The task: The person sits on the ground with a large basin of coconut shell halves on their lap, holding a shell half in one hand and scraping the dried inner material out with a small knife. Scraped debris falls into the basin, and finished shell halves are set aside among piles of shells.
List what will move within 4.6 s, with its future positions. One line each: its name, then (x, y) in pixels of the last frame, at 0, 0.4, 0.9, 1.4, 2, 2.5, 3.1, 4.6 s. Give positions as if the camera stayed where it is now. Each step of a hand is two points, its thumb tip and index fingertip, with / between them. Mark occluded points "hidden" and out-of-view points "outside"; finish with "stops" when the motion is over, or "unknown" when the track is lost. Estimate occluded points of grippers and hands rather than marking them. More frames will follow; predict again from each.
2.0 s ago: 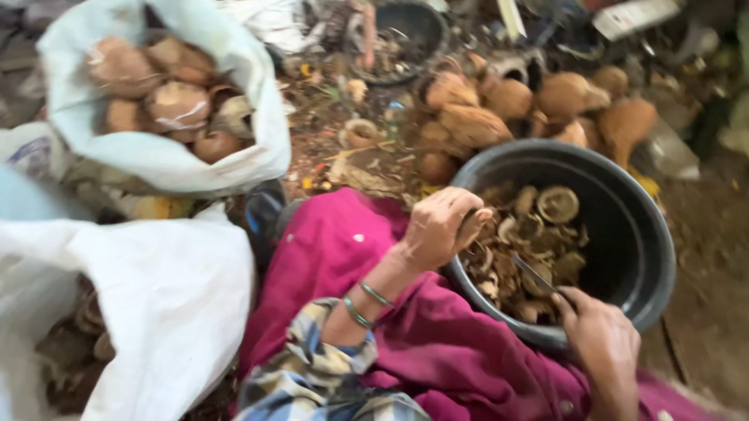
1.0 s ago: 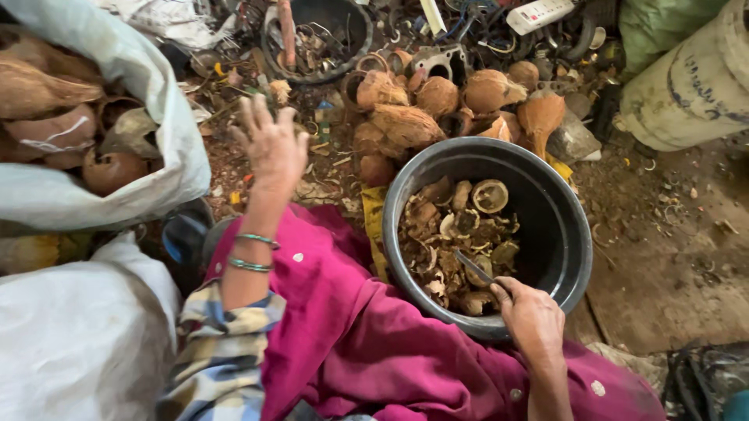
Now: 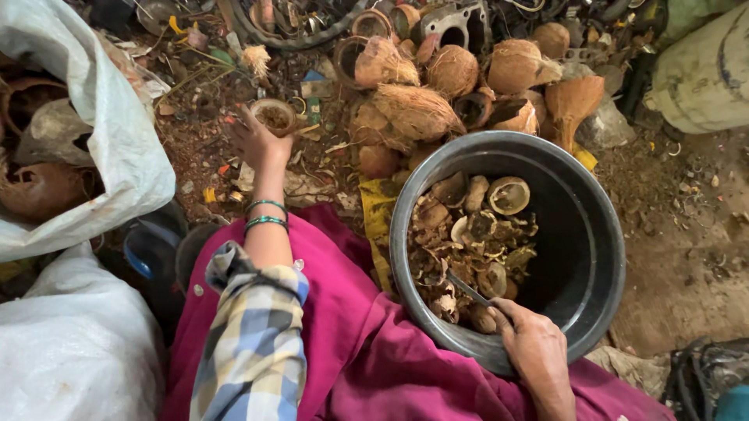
coconut shell half: (273, 118) (282, 112) (274, 99) (493, 290) (446, 261) (423, 261) (430, 275) (426, 278)
small metal knife: (468, 291) (470, 289) (478, 276) (542, 265) (511, 269) (456, 320) (459, 333) (453, 333)
left hand: (300, 121)/(230, 88) (304, 121)/(262, 79) (322, 119)/(237, 75) (491, 346)/(523, 264) (433, 221)/(480, 228) (399, 207)/(446, 235) (423, 212)/(467, 258) (420, 209)/(464, 264)
right hand: (492, 310)/(497, 300) (492, 308)/(496, 299) (499, 298)/(505, 286) (518, 299)/(518, 275) (496, 303)/(489, 281) (487, 352)/(487, 330) (492, 358)/(478, 343) (489, 358)/(483, 352)

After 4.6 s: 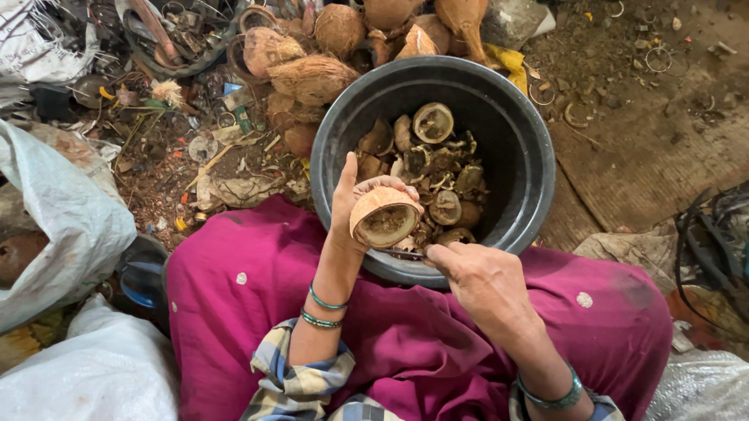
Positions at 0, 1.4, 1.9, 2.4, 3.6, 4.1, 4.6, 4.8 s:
coconut shell half: (385, 218) (371, 196) (378, 213) (385, 220) (375, 219) (378, 220) (367, 202) (360, 191)
small metal knife: (404, 253) (391, 233) (395, 249) (398, 252) (396, 251) (393, 257) (381, 236) (383, 231)
left hand: (347, 155)/(397, 188) (315, 159)/(372, 162) (334, 155)/(389, 179) (346, 155)/(402, 193) (334, 160)/(390, 188) (335, 162)/(393, 189) (304, 167)/(368, 168) (289, 169)/(352, 159)
right hand: (444, 265)/(438, 261) (418, 247)/(424, 250) (431, 265)/(422, 260) (431, 271)/(419, 259) (430, 266)/(419, 260) (422, 274)/(412, 263) (421, 256)/(404, 249) (419, 256)/(407, 246)

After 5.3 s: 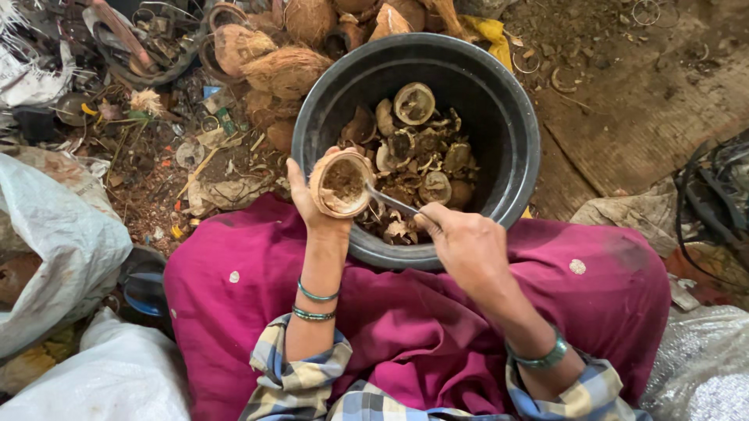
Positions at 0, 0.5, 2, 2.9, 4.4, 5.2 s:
coconut shell half: (343, 184) (362, 201) (357, 195) (382, 208) (366, 204) (392, 208)
small metal knife: (394, 203) (384, 239) (389, 223) hidden (383, 240) (404, 242)
left hand: (286, 161)/(334, 150) (303, 151)/(369, 166) (292, 156)/(358, 160) (338, 152)/(399, 184) (315, 160)/(380, 166) (388, 171)/(400, 186)
right hand: (420, 219)/(425, 217) (422, 252)/(417, 248) (425, 239)/(424, 239) (417, 258)/(416, 260) (413, 254)/(418, 255) (432, 254)/(427, 252)

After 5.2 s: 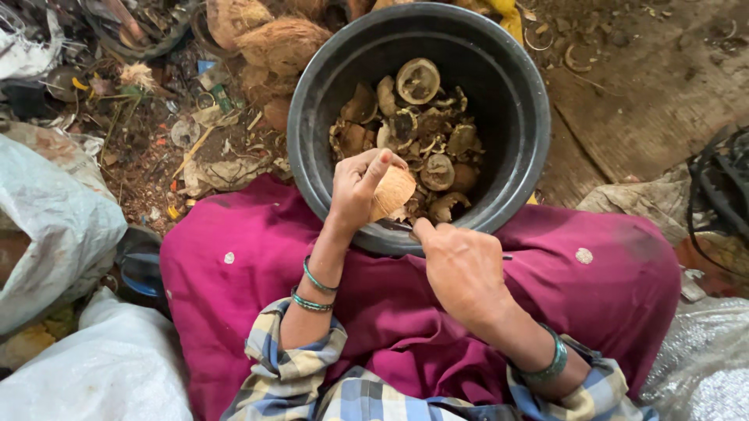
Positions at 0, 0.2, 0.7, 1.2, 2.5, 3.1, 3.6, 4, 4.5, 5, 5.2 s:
coconut shell half: (391, 191) (387, 185) (364, 180) (374, 197) (362, 179) (372, 195) (391, 213) (387, 187) (366, 190) (380, 213) (382, 214)
small metal knife: (403, 227) (402, 220) (396, 207) (394, 235) (395, 208) (393, 235) (400, 244) (401, 227) (394, 223) (397, 241) (396, 246)
left hand: (387, 152)/(401, 168) (392, 149)/(396, 161) (307, 128)/(373, 147) (336, 137)/(396, 174) (307, 131)/(372, 144) (318, 141)/(391, 168) (376, 166)/(411, 192) (363, 147)/(396, 163) (300, 141)/(378, 158) (332, 155)/(407, 194) (348, 158)/(411, 199)
right hand: (431, 239)/(426, 237) (430, 237)/(427, 238) (428, 221)/(429, 223) (417, 246)/(418, 246) (423, 225)/(428, 226) (422, 242)/(423, 243) (431, 251)/(427, 250) (426, 239)/(426, 240) (424, 235)/(434, 237) (420, 254)/(428, 258) (420, 259)/(423, 261)

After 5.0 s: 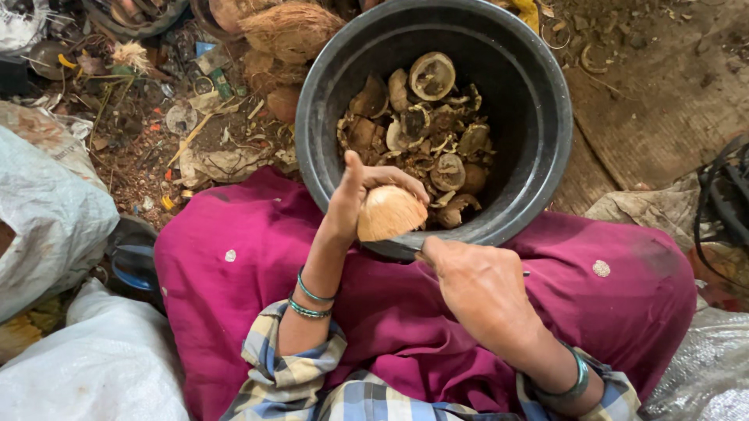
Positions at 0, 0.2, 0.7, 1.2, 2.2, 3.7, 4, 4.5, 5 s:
coconut shell half: (391, 214) (392, 215) (395, 188) (399, 182) (388, 195) (394, 210) (400, 200) (372, 172) (363, 189)
small metal knife: (407, 243) (405, 248) (407, 226) (407, 211) (393, 233) (407, 243) (409, 230) (407, 201) (388, 229)
left hand: (344, 153)/(417, 195) (360, 156)/(421, 200) (363, 138)/(406, 163) (378, 148)/(394, 154) (346, 141)/(405, 173) (363, 155)/(418, 186) (387, 152)/(410, 172) (314, 130)/(378, 142) (300, 127)/(378, 152)
right hand: (430, 258)/(438, 262) (430, 263)/(432, 264) (427, 247)/(427, 243) (429, 226)/(421, 219) (421, 253)/(419, 254) (434, 252)/(434, 257) (429, 249)/(425, 243) (442, 220)/(440, 223) (425, 244)/(423, 245)

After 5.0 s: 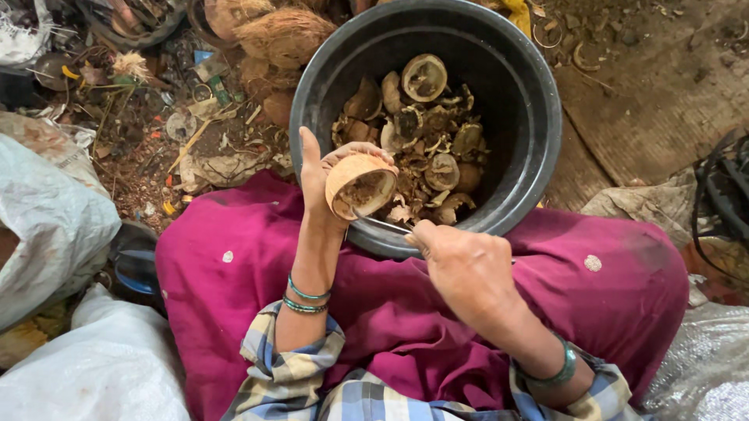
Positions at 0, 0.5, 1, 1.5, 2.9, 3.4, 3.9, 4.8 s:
coconut shell half: (360, 187) (375, 187) (362, 166) (344, 163) (366, 189) (349, 169) (349, 170) (357, 173)
small metal knife: (385, 226) (385, 228) (384, 203) (407, 173) hidden (366, 205) (401, 195) (383, 187)
left hand: (298, 128)/(374, 151) (315, 137)/(388, 159) (308, 135)/(363, 133) (272, 134)/(336, 126) (312, 136)/(367, 150) (288, 144)/(335, 134) (284, 136)/(339, 131) (313, 149)/(357, 141)
right hand: (422, 240)/(420, 241) (410, 246)/(410, 247) (410, 221)/(408, 220) (430, 190)/(439, 194) (405, 252)/(397, 222) (392, 222)/(394, 221) (426, 209)/(426, 210) (408, 204)/(406, 206)

